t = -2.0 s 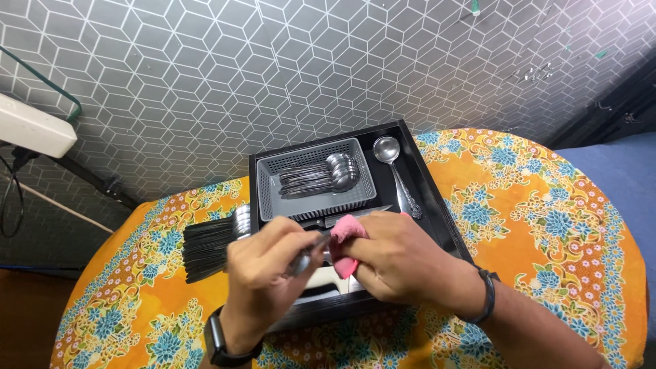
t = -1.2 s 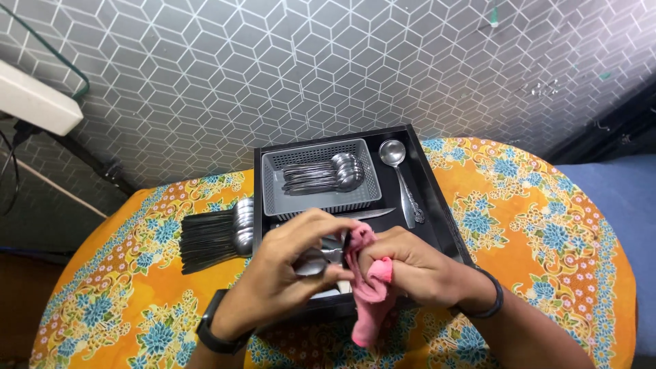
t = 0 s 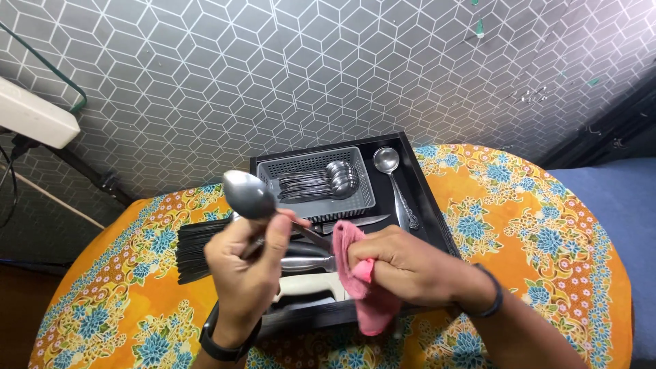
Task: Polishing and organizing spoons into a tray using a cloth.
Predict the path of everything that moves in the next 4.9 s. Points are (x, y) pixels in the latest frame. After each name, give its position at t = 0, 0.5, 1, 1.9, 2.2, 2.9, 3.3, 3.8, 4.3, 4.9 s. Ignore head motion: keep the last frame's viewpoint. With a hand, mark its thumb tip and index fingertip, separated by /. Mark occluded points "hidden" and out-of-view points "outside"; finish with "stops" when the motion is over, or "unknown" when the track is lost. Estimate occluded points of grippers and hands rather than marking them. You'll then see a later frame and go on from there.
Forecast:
pink cloth: (364, 279) (354, 210) (399, 178) (368, 199) (360, 264) (377, 253) (444, 164) (413, 173) stops
metal spoon: (282, 217) (345, 242) (358, 220) (375, 197) (336, 222) (209, 208) (304, 211) (327, 187) (330, 191) (331, 192)
metal spoon: hidden hidden hidden hidden hidden (204, 240) (277, 226) (282, 202) (288, 199) (288, 198)
metal spoon: (256, 249) (345, 278) (325, 261) (344, 282) (304, 272) (214, 249) (272, 232) (277, 206) (283, 202) (283, 203)
left hand: (285, 219)/(296, 221) (354, 253)/(352, 261) (340, 249)/(348, 232) (378, 271)/(375, 237) (336, 232)/(336, 202) (194, 191)/(196, 192) (318, 214)/(319, 200) (339, 189)/(339, 182) (331, 181)/(336, 178) (332, 180)/(335, 185)
right hand: (363, 264)/(370, 286) (355, 221)/(348, 225) (410, 180)/(405, 174) (383, 192)/(377, 185) (360, 242)/(369, 259) (378, 255)/(367, 287) (445, 147)/(442, 153) (428, 164)/(425, 163) (426, 164)/(424, 160) (424, 160)/(422, 157)

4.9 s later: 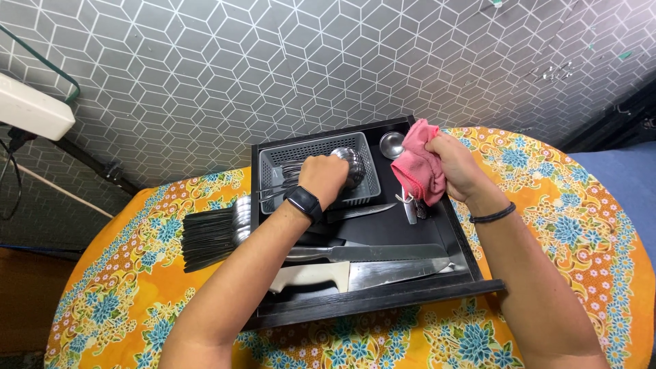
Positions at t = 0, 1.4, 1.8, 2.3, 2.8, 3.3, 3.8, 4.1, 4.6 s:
pink cloth: (418, 164) (374, 194) (401, 161) (349, 184) (359, 189) (363, 191) (380, 177) (362, 194) (381, 175)
metal spoon: (334, 182) hidden (321, 198) stops
metal spoon: (290, 189) (339, 225) (354, 219) (336, 226) (340, 229) (344, 227) (349, 219) (344, 228) (350, 219)
metal spoon: (285, 194) (315, 289) (309, 304) (321, 294) (323, 294) (325, 293) (322, 293) (320, 296) (315, 295)
left hand: (334, 170)/(337, 175) (369, 211)/(360, 190) (346, 231)/(365, 216) (347, 227)/(351, 227) (353, 231)/(348, 237) (354, 231)/(353, 235) (351, 231)/(352, 226) (351, 233)/(352, 230) (347, 238)/(350, 223)
right hand: (431, 149)/(429, 145) (359, 209)/(353, 204) (403, 171)/(405, 172) (350, 208)/(344, 203) (369, 208)/(355, 201) (368, 205)/(351, 199) (380, 186)/(376, 180) (363, 206)/(354, 200) (377, 184)/(375, 176)

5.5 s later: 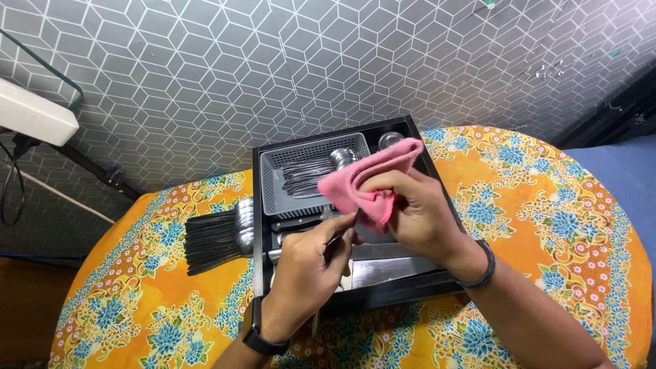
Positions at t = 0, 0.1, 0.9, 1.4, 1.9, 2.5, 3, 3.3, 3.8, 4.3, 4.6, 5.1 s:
pink cloth: (367, 181) (372, 182) (412, 140) (426, 141) (389, 196) (374, 181) (362, 197) (379, 183) (358, 199) (382, 191) (362, 210) (366, 198)
metal spoon: (346, 228) (351, 223) (337, 199) (342, 207) (363, 224) (360, 223) (345, 238) (363, 226) (340, 239) (366, 232) (344, 247) (345, 235)
metal spoon: (320, 292) (321, 293) (314, 243) (323, 240) (330, 253) (327, 251) (330, 252) (330, 255) (334, 256) (337, 257) (330, 252) (326, 249)
left hand: (354, 236)/(356, 215) (350, 233)/(356, 220) (336, 219)/(341, 193) (342, 220)/(341, 215) (358, 237)/(365, 232) (358, 235)/(364, 230) (354, 238)/(352, 239) (362, 240)/(365, 229) (348, 240)/(353, 233) (363, 247)/(371, 236) (360, 245)/(359, 243) (358, 238)/(361, 236)
right hand: (369, 198)/(363, 191) (369, 195)/(368, 188) (419, 154)/(420, 144) (460, 123)/(457, 130) (387, 159)/(384, 161) (379, 199)/(378, 200) (362, 212)/(364, 212) (394, 199)/(383, 197) (354, 218)/(354, 208) (378, 211)/(389, 207) (359, 228)/(364, 220) (364, 210)/(361, 202)

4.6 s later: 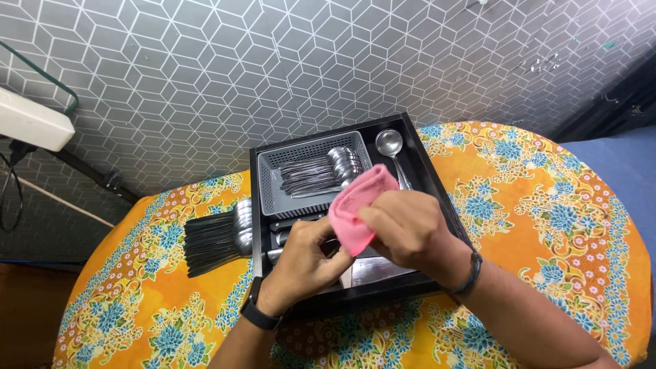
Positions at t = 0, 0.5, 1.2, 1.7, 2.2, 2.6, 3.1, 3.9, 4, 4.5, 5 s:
pink cloth: (359, 207) (363, 194) (376, 202) (387, 192) (400, 192) (394, 191) (395, 199) (412, 199) (397, 198) (366, 191) (380, 195)
metal spoon: (341, 244) (343, 232) (363, 246) (380, 237) (381, 233) (368, 226) (363, 218) (387, 237) (378, 236) (356, 215) (363, 213)
metal spoon: (328, 249) (324, 246) hidden hidden hidden (316, 286) (317, 282) (315, 280) (315, 280) (314, 279) (324, 252)
left hand: (358, 242)/(357, 239) (356, 234)/(358, 232) (363, 256)/(359, 251) (367, 260)/(379, 233) (373, 249)/(377, 233) (364, 240)/(369, 234) (360, 233)/(366, 231) (377, 253)/(384, 240) (372, 250)/(382, 235) (353, 220)/(361, 216) (357, 231)/(364, 218)
right hand: (356, 225)/(361, 217) (362, 207)/(358, 199) (364, 220)/(397, 230) (382, 189)/(404, 218) (415, 186)/(413, 199) (392, 180)/(397, 177) (406, 191)/(391, 170) (425, 162)/(402, 185) (397, 222)/(391, 206) (383, 181)/(385, 178) (394, 164)/(391, 158)

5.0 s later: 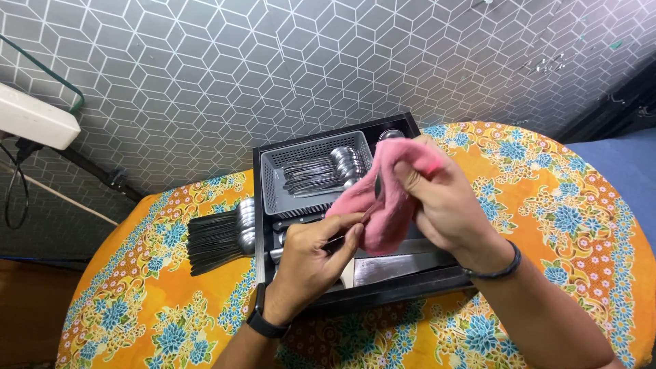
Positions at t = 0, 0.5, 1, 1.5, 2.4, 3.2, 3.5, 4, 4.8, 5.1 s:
pink cloth: (384, 195) (393, 163) (395, 175) (384, 187) (375, 195) (363, 195) (353, 203) (364, 191) (368, 194) (382, 212)
metal spoon: (367, 213) (342, 194) (363, 214) (365, 221) (358, 223) (373, 183) (371, 182) (369, 198) (372, 199) (367, 189)
metal spoon: (328, 251) (311, 231) (343, 250) (346, 254) (337, 256) (326, 254) (322, 248) hidden hidden hidden
left hand: (361, 231)/(367, 218) (333, 211)/(339, 204) (358, 235)/(359, 218) (361, 235)/(367, 219) (348, 237)/(355, 216) (357, 240)/(356, 204) (352, 230)/(352, 218) (353, 237)/(365, 219) (375, 248)/(379, 229) (358, 232)/(344, 214)
right hand: (399, 164)/(396, 158) (413, 167)/(410, 150) (408, 185)/(402, 176) (386, 191)/(395, 190) (377, 200)/(372, 191) (371, 203)/(367, 195) (356, 211)/(348, 196) (377, 176)/(371, 152) (378, 175)/(370, 155) (395, 208)/(396, 201)

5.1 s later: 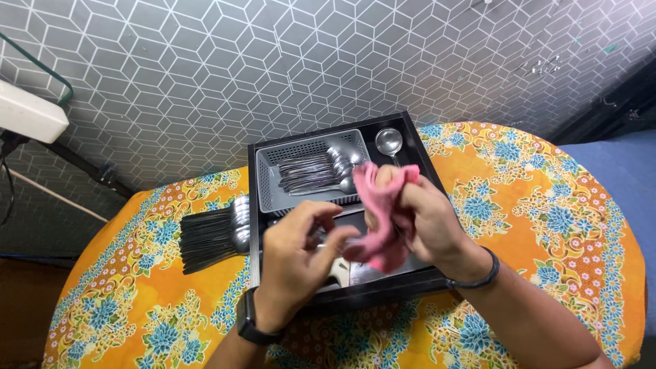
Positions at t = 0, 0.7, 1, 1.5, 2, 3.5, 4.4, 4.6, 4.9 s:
pink cloth: (379, 213) (361, 262) (354, 259) (366, 272) (447, 155) (419, 171) (449, 135) (449, 148) (448, 169)
metal spoon: (364, 190) (335, 223) (331, 234) (286, 236) (246, 203) (336, 177) (333, 178) (326, 182) (326, 182)
metal spoon: hidden (315, 278) (313, 282) (279, 283) (252, 251) (330, 184) (328, 183) (326, 188) (326, 188)
left hand: (356, 233)/(342, 215) (344, 219)/(335, 210) (342, 221)/(345, 235) (264, 218)/(299, 212) (238, 193)/(213, 151) (340, 174)/(352, 162) (328, 176)/(324, 171) (289, 165)/(283, 157) (281, 165)/(272, 154)
right hand: (392, 209)/(393, 202) (371, 256)/(371, 272) (359, 262)/(363, 274) (390, 278)/(383, 296) (454, 140)/(438, 130) (424, 156)/(412, 150) (473, 110)/(464, 94) (459, 122)/(451, 118) (446, 125)/(463, 95)

